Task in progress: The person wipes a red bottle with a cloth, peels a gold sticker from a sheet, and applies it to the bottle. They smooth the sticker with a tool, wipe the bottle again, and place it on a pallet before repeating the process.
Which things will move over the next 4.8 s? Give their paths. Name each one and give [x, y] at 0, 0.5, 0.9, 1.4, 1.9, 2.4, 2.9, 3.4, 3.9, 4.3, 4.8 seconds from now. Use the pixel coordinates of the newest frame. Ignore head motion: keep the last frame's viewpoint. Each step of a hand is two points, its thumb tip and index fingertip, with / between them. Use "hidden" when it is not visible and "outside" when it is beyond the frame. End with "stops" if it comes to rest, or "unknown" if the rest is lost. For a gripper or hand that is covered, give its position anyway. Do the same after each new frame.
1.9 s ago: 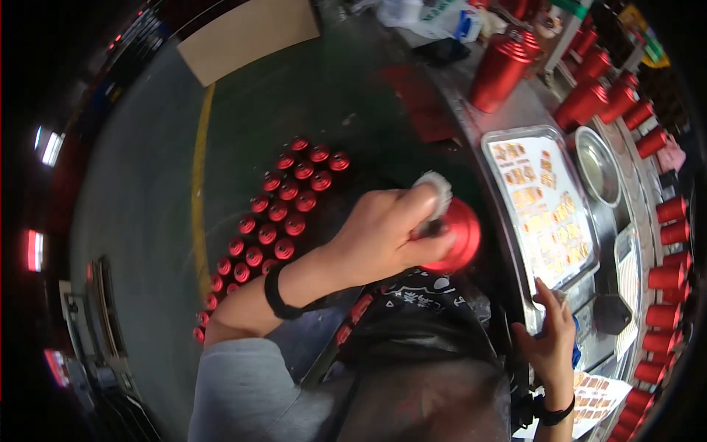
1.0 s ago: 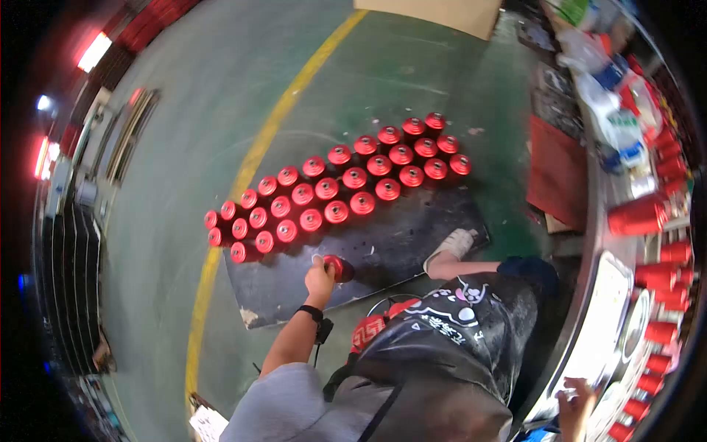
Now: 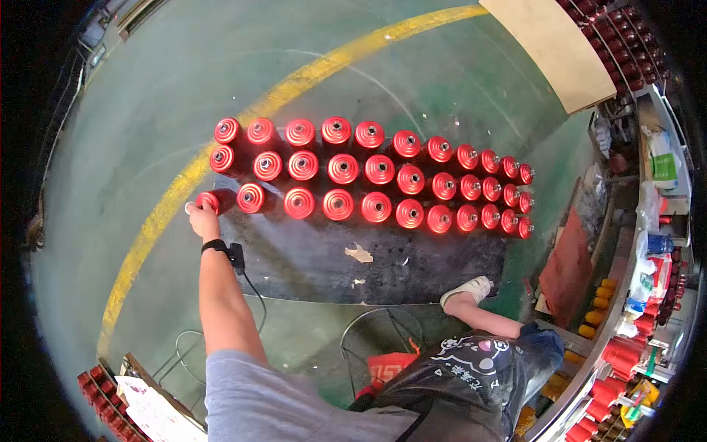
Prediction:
red bottle: [212, 202] [206, 192] outside hidden hidden hidden hidden hidden hidden hidden hidden
red bottle: [605, 389] [605, 389] [605, 389] [605, 389] [605, 389] [605, 389] [605, 389] [605, 389] [605, 389] [608, 388] [621, 407]
left hand: [204, 199]/[196, 206] [218, 182]/[208, 187] [575, 369]/[582, 356] unknown
right hand: [508, 436]/[509, 436] outside outside/[513, 441] outside outside outside outside outside outside outside outside

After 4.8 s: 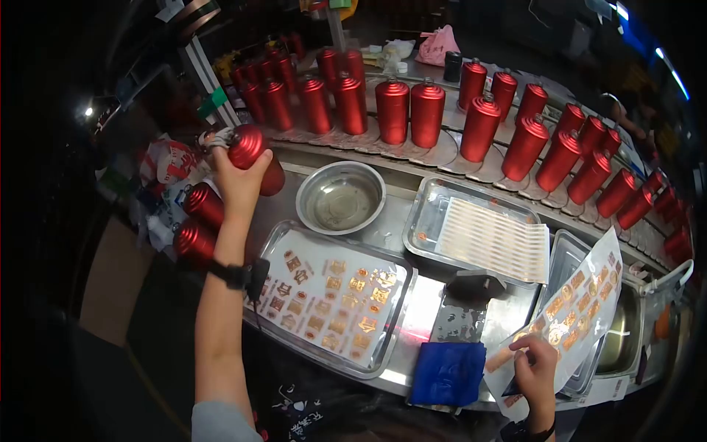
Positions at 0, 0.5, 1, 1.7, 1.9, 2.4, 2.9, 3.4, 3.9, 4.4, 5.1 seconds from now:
red bottle: [256, 159] [449, 344] [464, 346] [468, 343] [470, 343] [471, 341] stops
left hand: [266, 152]/[234, 137] [424, 304]/[443, 282] [492, 331]/[466, 303] [377, 320]/[415, 298] [273, 402]/[378, 416] [201, 399]/[297, 416] [186, 348]/[233, 358] [275, 284]/[305, 285] [253, 288]/[264, 288] [267, 300]/[255, 277] [261, 310]/[250, 282]
right hand: [520, 356]/[515, 349] [448, 421]/[470, 328] [461, 402]/[492, 347] [463, 405]/[487, 343] [460, 404]/[484, 343] [455, 400]/[481, 338] [451, 396]/[478, 331] [451, 398]/[478, 336] [447, 394]/[480, 329] stops

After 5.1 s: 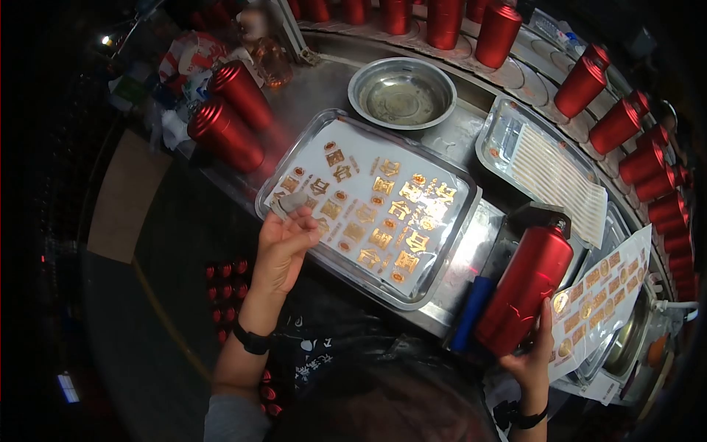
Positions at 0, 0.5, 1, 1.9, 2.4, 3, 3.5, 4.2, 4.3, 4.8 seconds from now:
red bottle: [525, 290] [524, 290] [524, 290] [524, 291] [524, 292] [524, 294] [524, 296] [525, 297] [526, 297] [539, 304]
gold character sticker: [287, 186] [287, 186] [287, 186] [287, 186] [287, 186] [292, 182] [296, 179] [285, 194] [289, 192] [500, 324]
left hand: [315, 236]/[300, 198] [299, 242]/[283, 205] [252, 242]/[236, 208] [222, 230]/[216, 218] [219, 236]/[218, 221] [292, 178]/[291, 161] [294, 173]/[284, 155] [280, 170]/[281, 152] [283, 177]/[286, 152] [512, 329]/[541, 296]
right hand: [495, 350]/[546, 299] [496, 351]/[545, 300] [496, 352]/[545, 301] [494, 351]/[550, 300] [494, 352]/[547, 301] [492, 352]/[542, 303] [490, 352]/[543, 306] [490, 352]/[542, 305] [491, 352]/[541, 304] [500, 356]/[540, 312]

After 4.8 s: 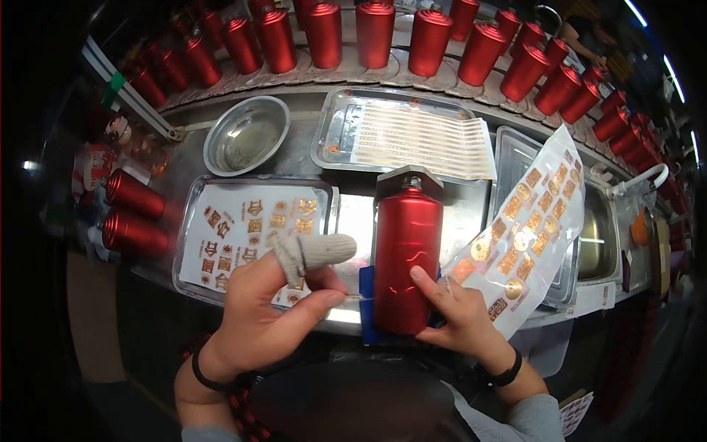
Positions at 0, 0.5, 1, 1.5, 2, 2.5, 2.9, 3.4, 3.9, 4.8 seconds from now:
gold character sticker: [353, 297] [415, 256] [411, 250] [412, 247] [411, 246] [406, 248] [411, 248] stops
dark blue scraper: hidden [456, 329] [436, 306] [439, 306] [440, 308] [448, 308] [449, 298] [441, 265] [442, 266] [447, 270]
left hand: [334, 296]/[341, 249] [418, 222]/[415, 194] [414, 214]/[414, 185] [414, 209]/[414, 183] [413, 208]/[416, 180] [384, 251]/[363, 208] [411, 274]/[384, 224] [411, 265]/[387, 223] [410, 265]/[387, 226] [410, 221]/[385, 199]
right hand: [417, 330]/[416, 268] [439, 305]/[457, 273] [411, 267]/[443, 225] [414, 265]/[445, 225] [414, 269]/[445, 224] [433, 250]/[441, 222] [430, 249]/[444, 217] [412, 213]/[432, 201] [417, 208]/[433, 197] [422, 213]/[432, 197]

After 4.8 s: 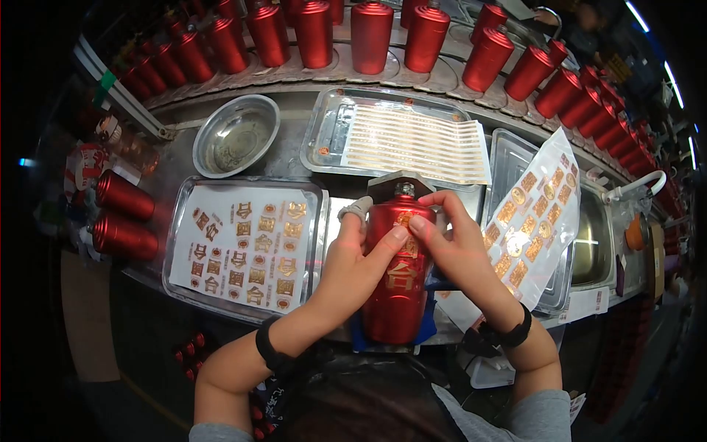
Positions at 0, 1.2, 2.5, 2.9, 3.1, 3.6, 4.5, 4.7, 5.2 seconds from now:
dark blue scraper: [437, 280] [441, 293] [441, 290] [442, 287] [451, 301] [445, 324] [437, 323] [436, 324] [440, 328]
left hand: [400, 231]/[375, 205] [395, 238]/[377, 205] [395, 235]/[374, 204] [403, 226]/[379, 193] [398, 248]/[370, 211] [395, 283]/[369, 231] [400, 274]/[378, 235] [401, 279]/[376, 240] [400, 279]/[369, 229]
right hand: [413, 221]/[424, 204] [413, 241]/[425, 207] [415, 236]/[425, 206] [415, 229]/[425, 205] [428, 245]/[434, 210] [422, 277]/[432, 228] [425, 254]/[434, 226] [427, 254]/[437, 225] [418, 280]/[435, 228]

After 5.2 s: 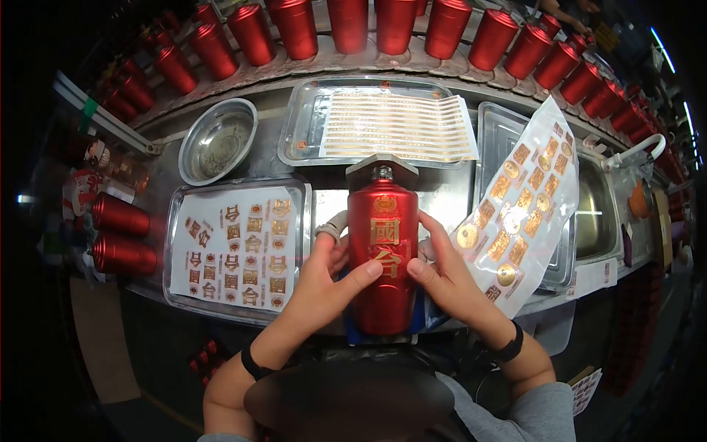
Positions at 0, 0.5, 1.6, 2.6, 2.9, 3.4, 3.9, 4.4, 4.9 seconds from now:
dark blue scraper: [433, 316] [423, 311] [427, 305] [447, 312] [447, 308] [433, 309] [429, 297] stops
left hand: [382, 268]/[351, 218] [382, 252]/[358, 212] [383, 244]/[360, 211] stops
right hand: [403, 267]/[420, 211] [391, 255]/[418, 208] [408, 241]/[418, 209] [426, 262]/[413, 240] [423, 259]/[412, 239] [417, 262]/[415, 243] [412, 247]/[413, 240] [411, 249]/[414, 243] [407, 245]/[413, 246]

